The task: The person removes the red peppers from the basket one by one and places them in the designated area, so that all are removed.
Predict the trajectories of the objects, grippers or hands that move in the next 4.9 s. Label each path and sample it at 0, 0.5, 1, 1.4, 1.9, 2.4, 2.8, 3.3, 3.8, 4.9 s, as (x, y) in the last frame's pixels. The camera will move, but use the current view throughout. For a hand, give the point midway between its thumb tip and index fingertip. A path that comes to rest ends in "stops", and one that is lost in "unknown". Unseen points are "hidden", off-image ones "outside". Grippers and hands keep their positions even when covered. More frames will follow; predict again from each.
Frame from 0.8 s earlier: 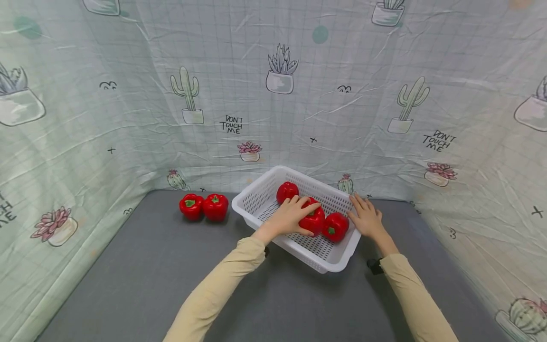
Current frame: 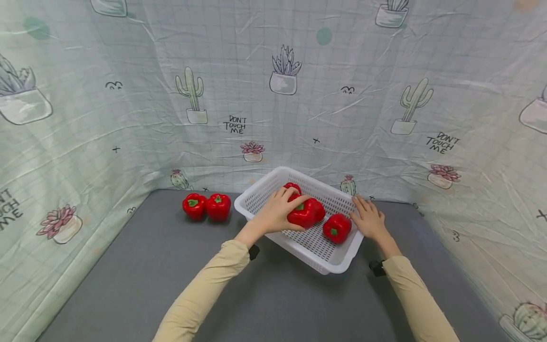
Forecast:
red bell pepper: (300, 214) (284, 209) (259, 211) (239, 213) (222, 214) (209, 217) (202, 220) (192, 221) stops
left hand: (305, 214) (288, 210) (263, 213) (244, 216) (225, 218) (213, 221) (204, 222) (194, 223) stops

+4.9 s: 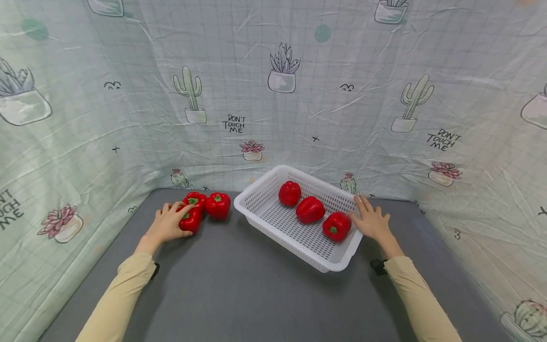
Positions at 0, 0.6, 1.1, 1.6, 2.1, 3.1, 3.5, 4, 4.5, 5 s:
left hand: (191, 220) (190, 219) (193, 215) (205, 212) (236, 218) (290, 223) (301, 223) (319, 226) (330, 226) (337, 231)

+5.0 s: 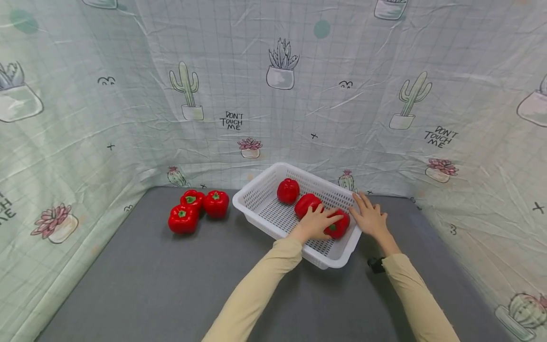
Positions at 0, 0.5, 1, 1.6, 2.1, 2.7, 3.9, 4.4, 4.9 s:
red bell pepper: (336, 223) (334, 223) (332, 224) (328, 228) (328, 227) (330, 224) (307, 221) (294, 219) (287, 218)
left hand: (335, 229) (333, 228) (329, 225) (330, 227) (329, 227) (329, 225) (310, 218) (299, 218) (291, 218)

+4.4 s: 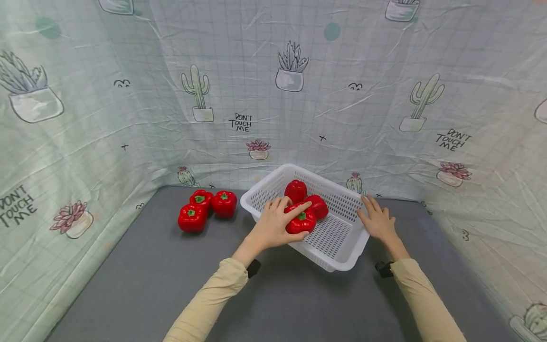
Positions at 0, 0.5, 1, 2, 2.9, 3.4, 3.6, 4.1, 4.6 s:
red bell pepper: (301, 220) (294, 220) (278, 220) (238, 219) (216, 220) (215, 220) (216, 219) stops
left hand: (306, 220) (299, 220) (285, 221) (244, 222) (218, 222) stops

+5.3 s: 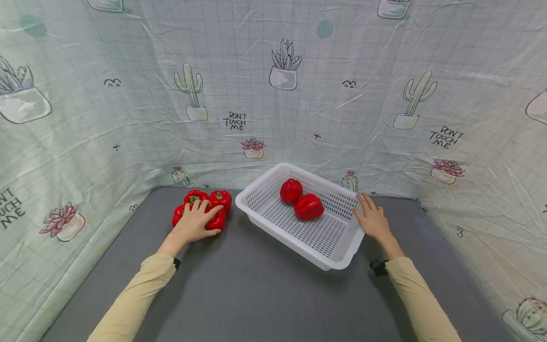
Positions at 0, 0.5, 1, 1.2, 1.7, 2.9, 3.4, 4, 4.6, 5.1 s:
left hand: (218, 220) (218, 220) (220, 214) (225, 210) (246, 206) (294, 181) (304, 187) (305, 198) (309, 206) (309, 209)

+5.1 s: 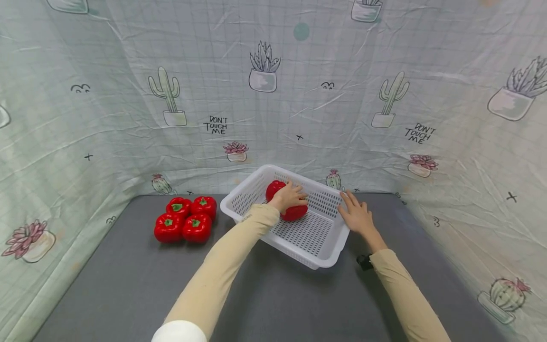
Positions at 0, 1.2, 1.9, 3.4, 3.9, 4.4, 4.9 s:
red bell pepper: (294, 208) (288, 210) (289, 201) (291, 195) (283, 199) (267, 206) (244, 222)
left hand: (295, 209) (292, 213) (294, 212) (298, 204) (289, 208) (273, 219) (251, 234)

